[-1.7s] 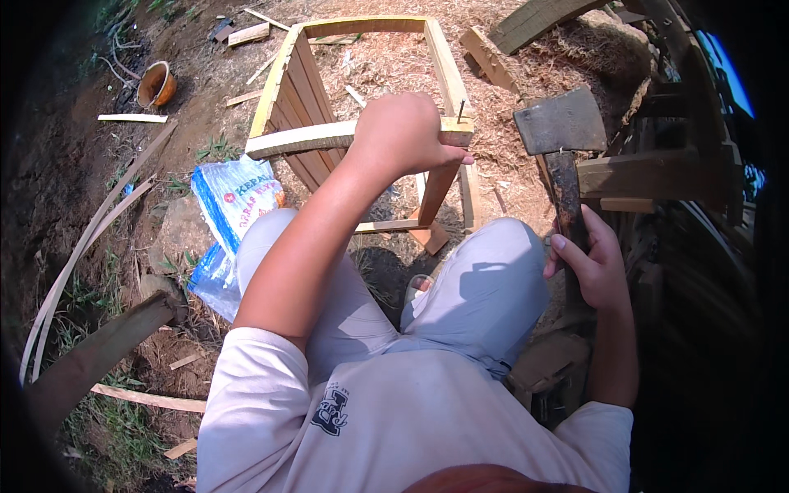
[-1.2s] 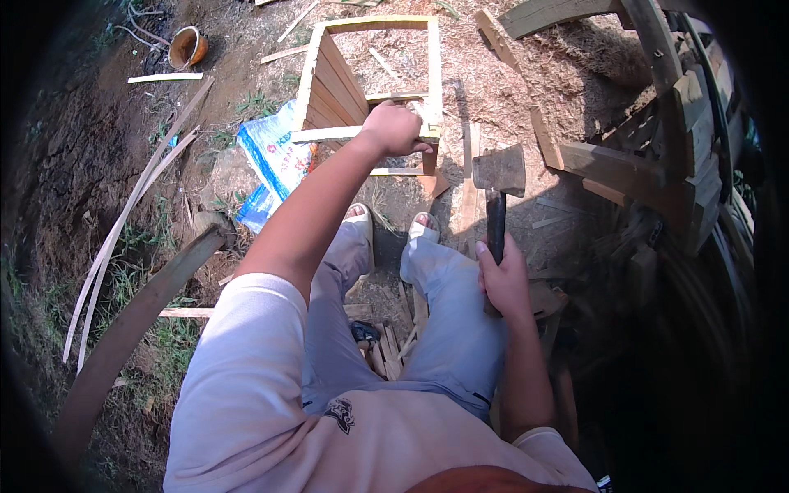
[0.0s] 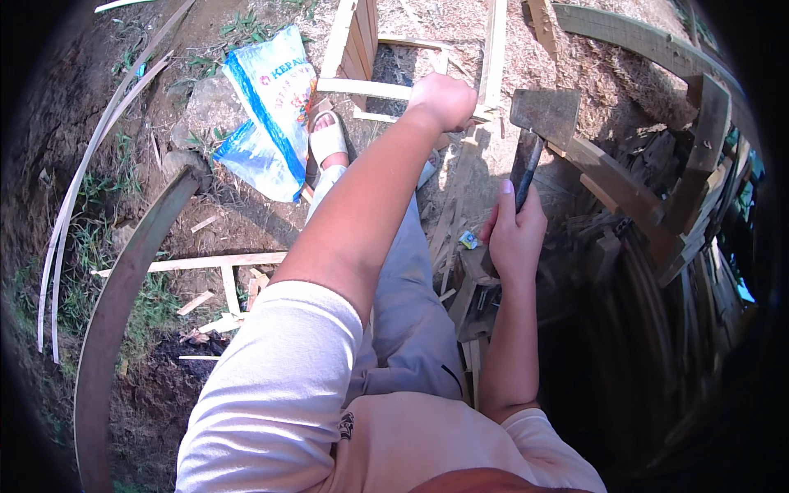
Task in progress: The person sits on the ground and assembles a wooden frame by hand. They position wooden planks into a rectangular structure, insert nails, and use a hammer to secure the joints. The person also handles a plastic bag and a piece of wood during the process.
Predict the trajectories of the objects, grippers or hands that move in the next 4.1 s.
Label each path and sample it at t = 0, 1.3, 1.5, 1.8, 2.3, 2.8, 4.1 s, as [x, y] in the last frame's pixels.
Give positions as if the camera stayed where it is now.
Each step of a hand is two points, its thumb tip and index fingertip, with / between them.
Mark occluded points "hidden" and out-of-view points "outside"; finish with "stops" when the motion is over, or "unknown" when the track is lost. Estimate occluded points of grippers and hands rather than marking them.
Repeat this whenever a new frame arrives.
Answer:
hatchet with dark handle: [533, 142] [510, 148] [552, 144] [544, 181] [540, 175] [523, 146] [504, 151]
left hand: [469, 128]/[449, 114] [470, 126]/[449, 114] [471, 125]/[447, 115] [491, 125]/[495, 92] [488, 120]/[491, 120] [483, 115]/[485, 115] [474, 115]/[477, 117]
right hand: [504, 183]/[499, 193] [488, 198]/[491, 204] [522, 186]/[516, 203] [516, 206]/[507, 219] [509, 206]/[501, 219] [497, 191]/[500, 193] [481, 200]/[486, 203]

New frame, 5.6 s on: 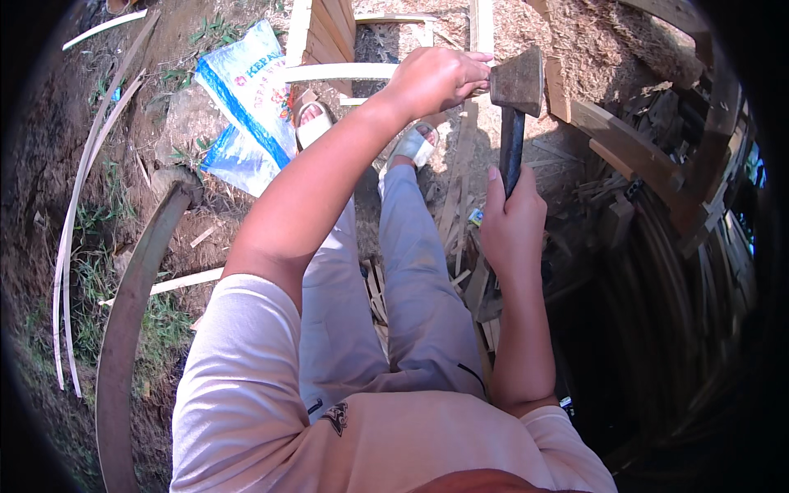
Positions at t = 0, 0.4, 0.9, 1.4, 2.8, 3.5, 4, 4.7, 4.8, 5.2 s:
hatchet with dark handle: [513, 116] [550, 130] [539, 109] [511, 112] [529, 108] [545, 107] [504, 109] [502, 106] [510, 100] [524, 105]
left hand: [476, 85]/[476, 83] [502, 87]/[502, 39] [493, 75]/[497, 48] [481, 72]/[485, 46] [479, 73]/[487, 42] [481, 73]/[494, 32] [480, 75]/[492, 35] [476, 77]/[480, 44] [473, 73]/[476, 40] [480, 76]/[483, 42]
right hand: [494, 170]/[501, 177] [520, 190]/[520, 194] [514, 165]/[518, 171] [505, 170]/[515, 168] [508, 170]/[512, 172] [514, 171]/[517, 174] [502, 167]/[509, 173] [498, 165]/[508, 171] [497, 163]/[506, 166] [502, 171]/[508, 181]

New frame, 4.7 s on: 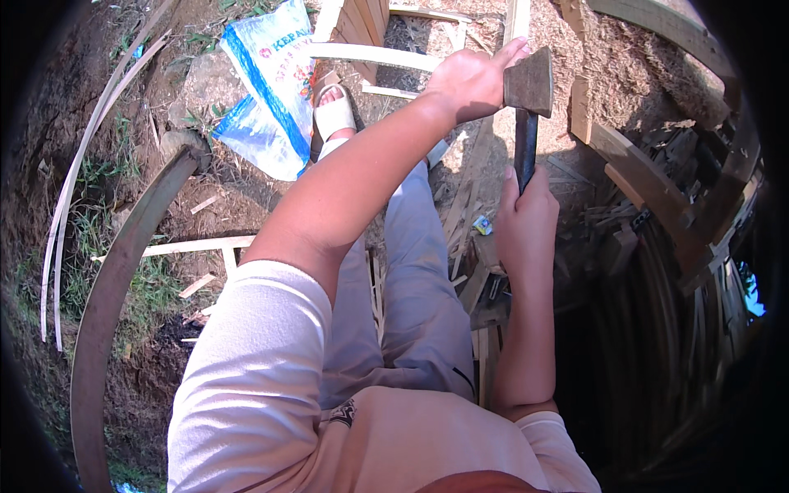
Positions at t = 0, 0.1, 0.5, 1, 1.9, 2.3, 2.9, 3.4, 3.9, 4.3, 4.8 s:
hatchet with dark handle: [528, 116] [537, 111] [551, 118] [596, 174] [529, 124] [504, 115] [503, 115] [550, 130] [564, 108] [546, 121] [565, 124]
left hand: [505, 84]/[513, 52] [502, 80]/[509, 48] [509, 83]/[516, 51] [516, 100]/[520, 48] [479, 98]/[467, 71] [482, 101]/[469, 75] [458, 85]/[479, 77] [452, 85]/[443, 73] [449, 81]/[447, 78] [458, 92]/[460, 82] [457, 91]/[460, 81]
right hand: [515, 174]/[524, 181] [515, 171]/[523, 176] [520, 180]/[524, 191] [548, 220]/[542, 228] [503, 159]/[498, 167] [479, 151]/[479, 162] [480, 151]/[480, 161] [515, 181]/[515, 187] [532, 178]/[537, 188] [522, 183]/[526, 194] [530, 182]/[532, 193]

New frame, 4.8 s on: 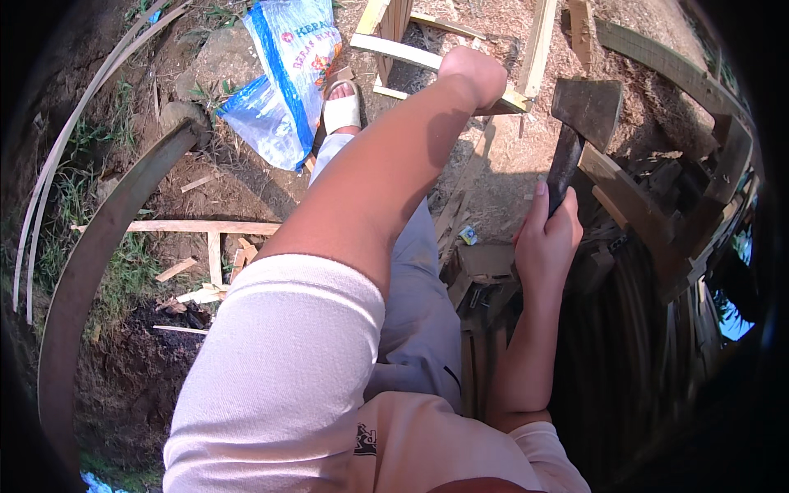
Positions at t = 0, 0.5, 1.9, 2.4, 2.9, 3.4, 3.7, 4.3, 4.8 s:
hatchet with dark handle: [574, 136] [591, 134] [571, 145] [543, 123] [550, 116] [558, 132] [545, 121] [561, 118] [595, 138]
wooden frame with slatted panel: [454, 31] [449, 27] [451, 16] [450, 13] [451, 10] [448, 13] stops
left hand: [474, 98]/[476, 89] [474, 91]/[475, 86] [471, 89]/[465, 85] [461, 82]/[451, 75] [459, 78]/[448, 72] [459, 81]/[449, 75] [460, 81]/[449, 75] [462, 82]/[454, 77] [464, 82]/[455, 80]
right hand: [540, 183]/[540, 194] [552, 180]/[546, 192] [536, 177]/[523, 188] [521, 166]/[516, 177] [522, 163]/[516, 172] [530, 164]/[514, 179] [520, 156]/[507, 174] [537, 168]/[535, 178] [547, 179]/[539, 184]

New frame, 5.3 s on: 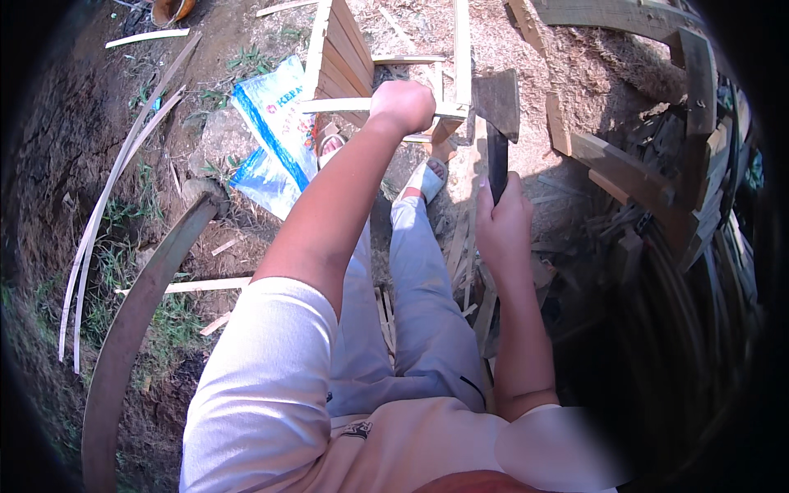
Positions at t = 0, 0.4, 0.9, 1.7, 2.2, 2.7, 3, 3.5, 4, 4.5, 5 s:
hatchet with dark handle: [497, 131] [500, 139] [472, 121] [474, 134] [480, 122] [500, 121] [498, 111] [480, 87] stops
left hand: [417, 115]/[413, 114] [417, 114]/[413, 114] [416, 111]/[413, 111] [417, 113]/[416, 113] [420, 114]/[419, 115] [429, 120]/[430, 107] [444, 126]/[442, 105] [439, 125]/[430, 106] [438, 123]/[429, 103] [434, 123]/[429, 104] [429, 122]/[430, 105]
right hand: [481, 180]/[488, 184] [486, 183]/[495, 185] [470, 175]/[481, 180] [478, 177]/[488, 181] [475, 179]/[485, 191] [466, 158]/[476, 161] [457, 128]/[462, 129] [444, 124]/[450, 120] [443, 127]/[447, 115] [445, 129]/[449, 115] [448, 130]/[453, 117]

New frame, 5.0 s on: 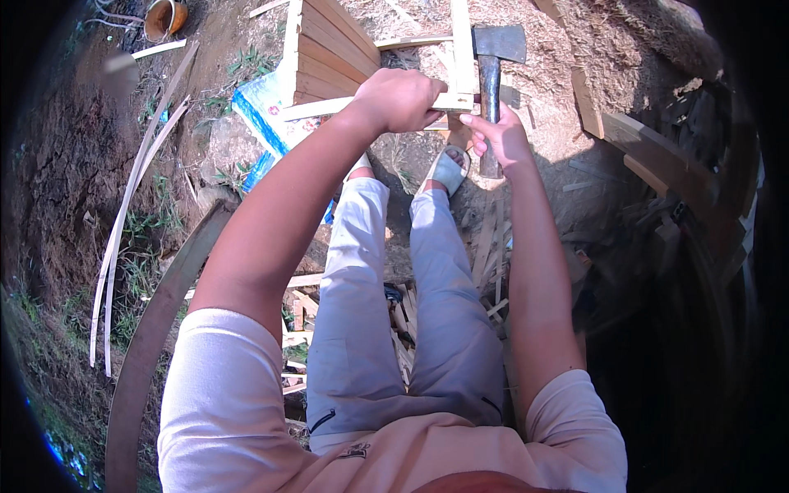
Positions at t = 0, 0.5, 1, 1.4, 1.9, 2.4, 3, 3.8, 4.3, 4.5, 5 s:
hatchet with dark handle: [491, 67] [556, 112] [491, 125] [491, 124] [510, 130] [497, 187] [486, 154] [495, 161] [498, 164] [495, 158] [511, 161]
left hand: [435, 112]/[435, 93] [449, 116]/[434, 102] [453, 117]/[434, 105] [455, 116]/[436, 104] [453, 119]/[436, 107] [453, 118]/[436, 105] [450, 114]/[433, 104] [451, 114]/[435, 106] [449, 117]/[429, 107] [447, 118]/[427, 108] [444, 114]/[427, 101]
right hand: [459, 119]/[465, 103] [521, 171]/[529, 159] [495, 198]/[506, 193] [491, 188]/[504, 195] [498, 194]/[504, 201] [484, 230]/[486, 244] [475, 206]/[484, 211] [479, 208]/[483, 216] [480, 211]/[479, 223] [483, 205]/[480, 218] [493, 211]/[492, 223]

